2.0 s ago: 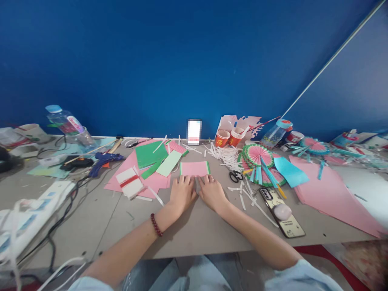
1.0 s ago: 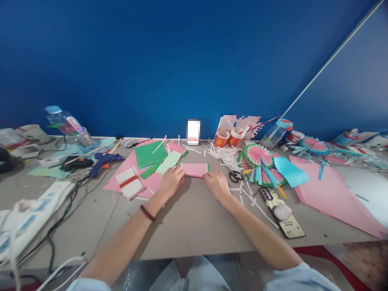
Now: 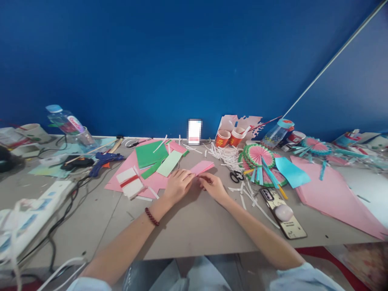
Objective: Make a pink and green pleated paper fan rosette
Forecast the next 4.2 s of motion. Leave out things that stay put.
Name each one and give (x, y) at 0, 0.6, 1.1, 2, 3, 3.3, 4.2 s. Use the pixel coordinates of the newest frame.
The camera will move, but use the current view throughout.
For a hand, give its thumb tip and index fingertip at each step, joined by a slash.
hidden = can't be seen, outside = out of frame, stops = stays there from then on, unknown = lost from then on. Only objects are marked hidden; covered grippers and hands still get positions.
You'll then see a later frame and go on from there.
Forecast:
left hand: (191, 179)/(196, 176) (188, 177)/(193, 174) (185, 175)/(189, 173) (184, 174)/(186, 175) stops
right hand: (200, 179)/(197, 177) (213, 171)/(209, 167) (214, 171)/(210, 172) (210, 174)/(207, 176) stops

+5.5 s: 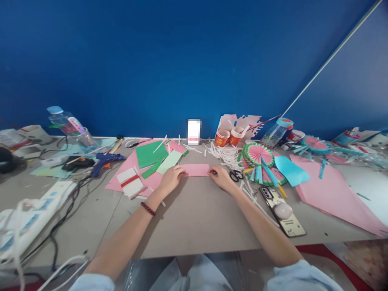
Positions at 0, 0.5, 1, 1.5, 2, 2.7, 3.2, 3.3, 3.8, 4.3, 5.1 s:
pink paper strip with green edges: (195, 170) (195, 170) (195, 170) (194, 170) (195, 170) (195, 170) (195, 170) (195, 170) (195, 169) (195, 171) (201, 163)
left hand: (184, 173)/(186, 175) (183, 174)/(186, 176) (184, 176)/(185, 177) (180, 182)/(184, 184) (188, 187)/(187, 186) (189, 187)/(190, 184) (191, 188)/(193, 179) (191, 188)/(193, 179) (185, 176)/(190, 175) (187, 177)/(188, 178) (199, 183)/(199, 176)
right hand: (210, 174)/(208, 175) (211, 174)/(207, 174) (211, 174)/(208, 174) (209, 176)/(206, 176) (204, 186)/(201, 176) (203, 187)/(198, 175) (203, 186)/(197, 175) (203, 187)/(196, 175) (203, 186)/(197, 175) (205, 178)/(204, 179) (200, 177)/(201, 178)

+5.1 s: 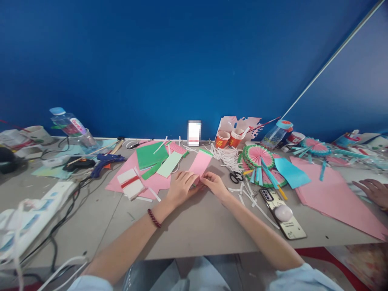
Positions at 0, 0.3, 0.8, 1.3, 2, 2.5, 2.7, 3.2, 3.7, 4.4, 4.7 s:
pink paper strip with green edges: (201, 164) (204, 172) (199, 170) (196, 172) stops
left hand: (199, 185)/(199, 177) (189, 179)/(196, 175) (185, 176)/(192, 172) (186, 179)/(190, 179) (185, 173)/(187, 176) (185, 174)/(188, 176) (186, 174)/(187, 176) (185, 173)/(186, 176) (185, 174)/(186, 177) (183, 176)/(188, 178) (187, 177)/(187, 178)
right hand: (200, 178)/(201, 179) (200, 181)/(199, 180) (212, 172)/(207, 167) (209, 176)/(206, 177) (210, 171)/(208, 173) stops

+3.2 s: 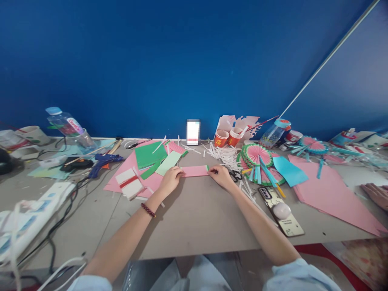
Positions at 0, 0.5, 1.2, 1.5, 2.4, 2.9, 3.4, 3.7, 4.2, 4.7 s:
left hand: (184, 172)/(185, 176) (184, 174)/(186, 176) (182, 175)/(187, 177) (186, 176)/(187, 178) (183, 176)/(186, 178) (183, 175)/(184, 179) (182, 177)/(185, 182) (184, 183)/(187, 182) (189, 187)/(190, 181) (190, 187)/(193, 181)
right hand: (209, 173)/(208, 174) (210, 173)/(209, 175) (210, 173)/(208, 173) (209, 173)/(208, 174) (210, 175)/(207, 175) (210, 175)/(207, 175) (210, 176)/(207, 177) (209, 181)/(204, 174) (206, 183)/(203, 177) (204, 184)/(200, 175)

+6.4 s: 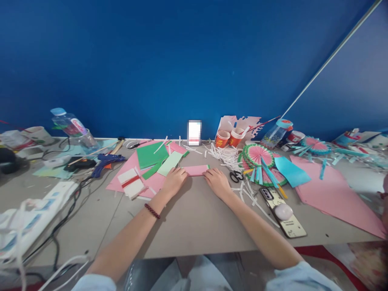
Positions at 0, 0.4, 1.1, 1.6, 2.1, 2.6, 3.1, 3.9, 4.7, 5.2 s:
left hand: (187, 176)/(187, 178) (185, 172)/(189, 166) (192, 179)/(198, 177) (187, 176)/(193, 174) (183, 177)/(189, 176) (184, 174)/(186, 175) (183, 172)/(185, 175) (182, 171)/(185, 173) (183, 172)/(186, 175) (182, 176)/(186, 178)
right hand: (205, 177)/(203, 175) (206, 175)/(203, 175) (201, 179)/(199, 179) (212, 173)/(208, 171) stops

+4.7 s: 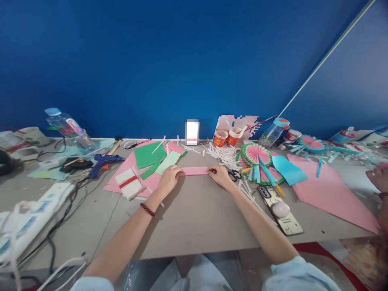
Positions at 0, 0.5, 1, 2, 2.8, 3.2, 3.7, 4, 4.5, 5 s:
left hand: (181, 171)/(184, 174) (181, 176)/(184, 178) (185, 183)/(186, 180) (189, 185)/(190, 177) (190, 186)/(194, 176) (187, 180)/(191, 171) (187, 181)/(191, 180) (186, 178)/(190, 178) (182, 175)/(186, 176) (184, 172)/(187, 172)
right hand: (209, 172)/(206, 173) (210, 172)/(206, 172) (209, 172)/(204, 173) (202, 185)/(198, 175) (201, 186)/(195, 174) (201, 186)/(196, 175) (200, 186)/(196, 175) (202, 185)/(197, 175) (204, 176)/(200, 174) (207, 172)/(204, 172)

